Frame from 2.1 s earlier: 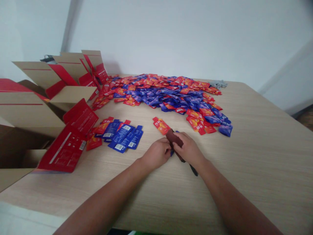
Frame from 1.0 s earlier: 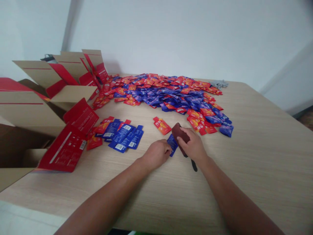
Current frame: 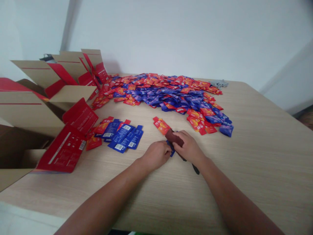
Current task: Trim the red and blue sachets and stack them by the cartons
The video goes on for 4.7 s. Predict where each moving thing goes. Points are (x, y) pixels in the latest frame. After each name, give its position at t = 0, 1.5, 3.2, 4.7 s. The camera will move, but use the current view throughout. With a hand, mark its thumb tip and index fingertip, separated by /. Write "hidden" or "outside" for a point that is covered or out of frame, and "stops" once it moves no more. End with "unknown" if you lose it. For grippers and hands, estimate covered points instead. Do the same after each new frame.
dark brown tool with black strap: (175, 140) (180, 136) (184, 133) (187, 132)
blue sachet: (171, 148) (172, 144) (137, 124) (123, 131)
red sachet: (162, 125) (162, 125) (162, 125) (174, 140)
left hand: (169, 153)/(170, 158) (170, 151)/(171, 154) (134, 125)/(134, 120) (173, 155)/(177, 146)
right hand: (175, 143)/(171, 134) (180, 138)/(179, 131) (184, 135)/(183, 128) (184, 133)/(186, 126)

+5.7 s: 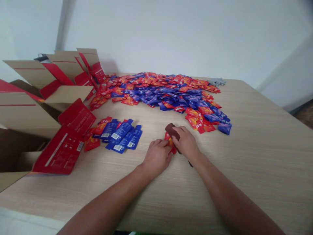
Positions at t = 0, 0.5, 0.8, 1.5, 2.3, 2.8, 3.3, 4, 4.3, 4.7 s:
dark brown tool with black strap: (173, 133) (173, 136) (173, 135) (177, 133) (171, 141) (180, 132) (187, 130) (174, 134) (174, 135) (170, 141)
left hand: (171, 153)/(173, 151) (171, 153)/(173, 152) (171, 153)/(173, 152) (172, 152)/(172, 151) (170, 149)/(164, 144) (168, 149)/(165, 139) (165, 148)/(170, 146) (172, 156)/(171, 158) stops
right hand: (174, 136)/(172, 129) (175, 139)/(171, 132) (175, 139)/(172, 131) (177, 135)/(176, 128) (173, 144)/(168, 136) (180, 133)/(179, 126) (185, 129)/(188, 123) (176, 137)/(173, 130) (176, 138)/(172, 131) (172, 144)/(167, 137)

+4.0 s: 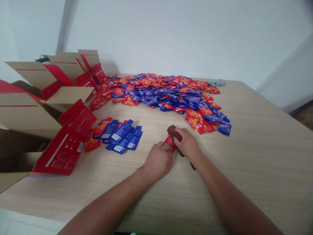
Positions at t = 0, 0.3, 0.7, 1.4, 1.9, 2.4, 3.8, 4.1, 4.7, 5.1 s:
dark brown tool with black strap: (175, 134) (174, 136) (170, 141) (176, 134) (170, 140) (176, 135) (175, 141) (178, 137) (181, 135) (175, 140)
red sachet: (170, 143) (170, 143) (170, 143) (171, 143) (171, 143) (171, 143) (173, 151) (174, 148) (173, 146) (169, 146)
left hand: (172, 157)/(172, 159) (172, 157)/(171, 158) (172, 157)/(172, 158) (172, 157)/(172, 158) (172, 156)/(172, 158) (171, 155)/(171, 157) (171, 162)/(172, 157) (171, 162)/(173, 160) (170, 152)/(172, 148) (169, 150)/(170, 148)
right hand: (176, 138)/(174, 130) (176, 139)/(172, 132) (173, 145)/(167, 137) (177, 137)/(174, 130) (173, 143)/(168, 135) (177, 138)/(174, 130) (175, 143)/(172, 135) (178, 138)/(177, 130) (180, 138)/(179, 129) (174, 143)/(172, 134)

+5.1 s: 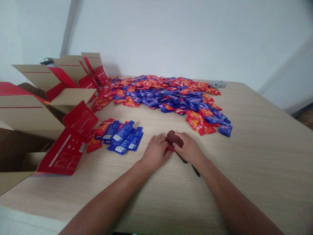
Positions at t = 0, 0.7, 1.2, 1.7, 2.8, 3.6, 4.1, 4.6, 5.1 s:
dark brown tool with black strap: (175, 141) (183, 134) (178, 139) (184, 135) (182, 134) (173, 138) (182, 133) (171, 138) (179, 133)
red sachet: (169, 147) (173, 145) (171, 145) (170, 143) (171, 140) (166, 141) (170, 140) stops
left hand: (169, 151)/(170, 149) (170, 152)/(168, 149) (168, 149)/(169, 146) (167, 148)/(169, 140) (170, 153)/(170, 158) (169, 153)/(171, 158) (169, 155)/(169, 159) (169, 154)/(170, 159) (169, 147)/(171, 144)
right hand: (175, 144)/(173, 135) (181, 137)/(182, 128) (178, 141)/(177, 133) (184, 136)/(185, 128) (181, 136)/(182, 128) (173, 139)/(172, 131) (181, 134)/(182, 126) (171, 141)/(169, 132) (180, 134)/(180, 127)

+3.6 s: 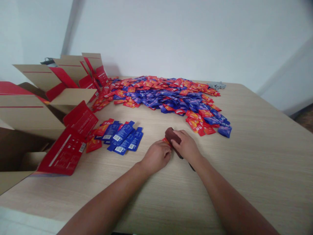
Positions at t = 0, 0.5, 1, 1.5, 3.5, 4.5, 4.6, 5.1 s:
dark brown tool with black strap: (173, 138) (181, 133) (171, 139) (179, 134) (184, 132) (175, 143) (177, 138) (180, 136)
red sachet: (166, 141) (170, 140) (171, 140) (172, 140) (131, 130) stops
blue sachet: hidden hidden hidden hidden (160, 121) (158, 134) (159, 136) (164, 141)
red sachet: hidden hidden hidden hidden (173, 126) (177, 130) (181, 126) (182, 127)
left hand: (169, 154)/(171, 159) (169, 155)/(169, 160) (169, 154)/(170, 159) (169, 148)/(171, 145) (168, 133)/(170, 133) (158, 144)/(161, 137) (159, 147)/(162, 140) (163, 146)/(162, 139)
right hand: (173, 140)/(172, 132) (181, 134)/(182, 127) (171, 141)/(169, 133) (180, 135)/(179, 128) (183, 133)/(185, 126) (177, 144)/(172, 136) (178, 139)/(174, 131) (180, 136)/(180, 128)

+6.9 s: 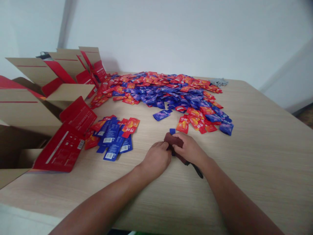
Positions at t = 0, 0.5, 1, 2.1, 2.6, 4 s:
dark brown tool with black strap: (174, 144) (173, 139) (173, 140) (169, 138) (173, 138) (172, 137)
blue sachet: (172, 133) (170, 144) (174, 149) (174, 152) (173, 149) (171, 143)
left hand: (170, 155)/(170, 156) (171, 154)/(170, 152) (172, 155)/(171, 154) (171, 155)/(172, 154) (172, 155)/(172, 152) (169, 151)/(171, 149)
right hand: (175, 145)/(170, 138) (173, 140)/(171, 133) (174, 142)/(171, 135) (172, 140)/(166, 134) (174, 140)/(169, 132) (174, 139)/(170, 131)

